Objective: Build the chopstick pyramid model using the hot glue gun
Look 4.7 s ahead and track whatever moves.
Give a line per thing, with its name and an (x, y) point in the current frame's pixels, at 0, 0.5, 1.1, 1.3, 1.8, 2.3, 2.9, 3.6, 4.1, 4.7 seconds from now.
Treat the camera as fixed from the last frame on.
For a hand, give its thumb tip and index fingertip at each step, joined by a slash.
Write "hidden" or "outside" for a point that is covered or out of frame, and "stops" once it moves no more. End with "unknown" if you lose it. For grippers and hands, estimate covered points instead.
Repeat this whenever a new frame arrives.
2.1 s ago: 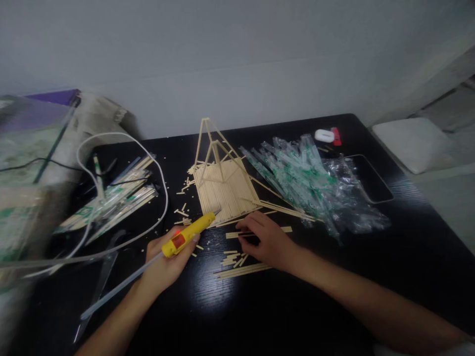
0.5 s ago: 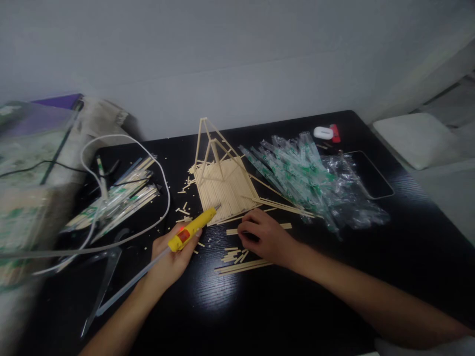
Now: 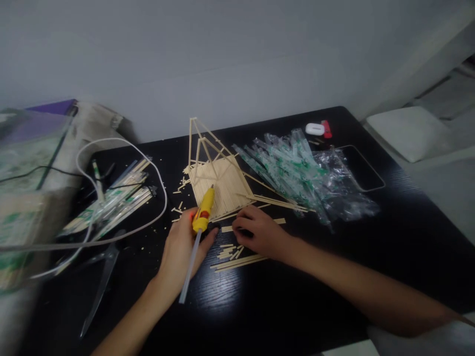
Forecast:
left hand: (212, 227)/(201, 212) (215, 227)/(206, 212) (215, 227)/(207, 212) (216, 227)/(206, 212) (197, 224)/(198, 209) (189, 226)/(194, 210) (186, 224)/(192, 209) (220, 226)/(224, 230) stops

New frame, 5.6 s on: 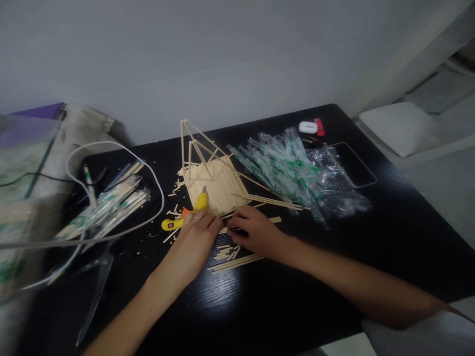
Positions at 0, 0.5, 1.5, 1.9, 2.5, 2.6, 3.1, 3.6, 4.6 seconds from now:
joined pair of wooden chopsticks: (249, 225) (250, 226) (249, 226) (249, 226) (249, 226) (249, 226) (251, 228) (244, 238) (239, 240)
left hand: (216, 229)/(221, 235) (216, 229)/(221, 235) (216, 228)/(220, 235) (215, 227)/(220, 235) (207, 225)/(221, 224) (208, 225)/(221, 223) (216, 223)/(219, 224) (220, 222)/(222, 227) (222, 224)/(222, 230)
right hand: (228, 230)/(228, 232) (228, 230)/(229, 232) (228, 230)/(228, 232) (228, 230)/(228, 232) (228, 231)/(229, 229) (229, 231)/(230, 228) (236, 232)/(238, 232) (226, 233)/(229, 233) (224, 237)/(227, 241)

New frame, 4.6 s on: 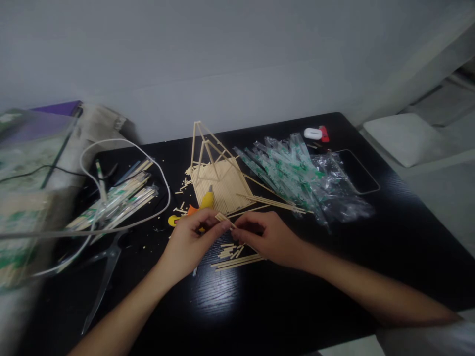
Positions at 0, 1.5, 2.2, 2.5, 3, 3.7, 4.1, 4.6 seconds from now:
joined pair of wooden chopsticks: (244, 238) (252, 228) (252, 228) (252, 228) (251, 228) (251, 230) (252, 230) (246, 240)
left hand: (228, 221)/(227, 228) (211, 215)/(210, 218) (219, 234)/(216, 257) (222, 232)/(230, 236) (227, 235)/(221, 240) (181, 195)/(176, 206) (185, 198)/(175, 209) (213, 213)/(213, 207)
right hand: (230, 234)/(232, 238) (236, 218)/(240, 223) (237, 215)/(241, 221) (235, 216)/(241, 222) (235, 217)/(240, 222) (236, 220)/(239, 225) (236, 220)/(239, 226) (231, 234)/(235, 238)

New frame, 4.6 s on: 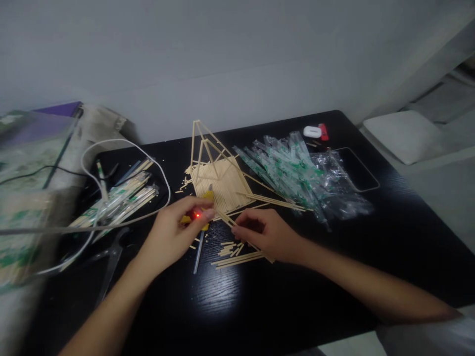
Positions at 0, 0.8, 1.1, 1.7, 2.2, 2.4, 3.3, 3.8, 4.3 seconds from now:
left hand: (212, 211)/(213, 205) (230, 226)/(228, 233) (231, 227)/(229, 233) (234, 229)/(232, 228) (225, 220)/(227, 227) (225, 220)/(227, 225) (227, 225)/(226, 229) (230, 229)/(228, 230) (228, 225)/(228, 230)

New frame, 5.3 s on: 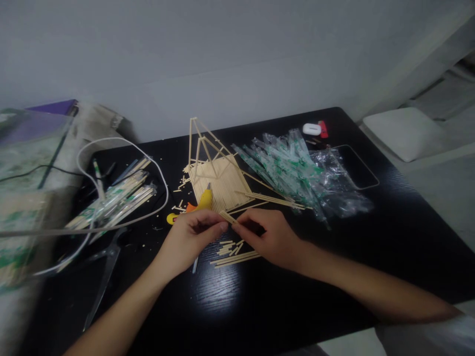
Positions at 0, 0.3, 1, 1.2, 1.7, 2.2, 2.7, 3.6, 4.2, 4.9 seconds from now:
joined pair of wooden chopsticks: (251, 236) (251, 239) (251, 245) (252, 246) (255, 245) (255, 244) (248, 246) (249, 245) (247, 238) (247, 236)
left hand: (229, 227)/(231, 224) (230, 225)/(231, 224) (227, 226)/(226, 230) (226, 226)/(224, 230) (188, 208)/(189, 216) (189, 195)/(189, 191) (232, 228)/(229, 233) (222, 218)/(220, 224) (226, 219)/(225, 220) (212, 214)/(216, 207)
right hand: (233, 226)/(236, 232) (236, 228)/(237, 235) (232, 231)/(235, 239) (231, 230)/(234, 239) (232, 225)/(237, 234) (231, 226)/(237, 233) (223, 240)/(232, 245) (228, 228)/(229, 243) (226, 229)/(234, 230) (227, 228)/(233, 229)

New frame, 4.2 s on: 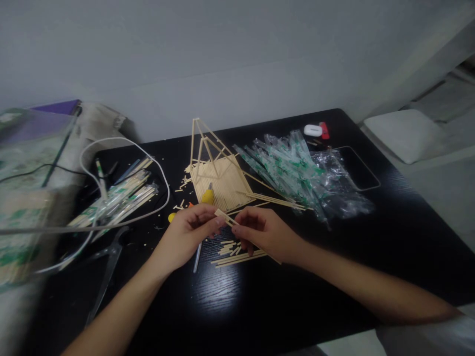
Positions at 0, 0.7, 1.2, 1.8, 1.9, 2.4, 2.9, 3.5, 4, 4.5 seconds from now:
yellow hot glue gun: (206, 199) (206, 199) (203, 210) (188, 218) (190, 222) (195, 228) (195, 231) (199, 234) stops
joined pair of wooden chopsticks: (249, 237) (249, 236) (253, 234) (251, 222) (249, 222) (247, 222) (248, 221) (249, 223) stops
left hand: (228, 219)/(226, 220) (214, 214)/(217, 207) (191, 223)/(200, 206) (196, 226)/(199, 219) (200, 230)/(205, 226) (202, 235)/(206, 236) (201, 239)/(206, 238) (202, 241)/(207, 241) stops
right hand: (228, 229)/(235, 230) (228, 227)/(234, 229) (231, 221)/(232, 218) (241, 206)/(232, 215) (240, 209)/(231, 214) (239, 212)/(230, 212) (239, 212)/(231, 215) (239, 214)/(231, 217) stops

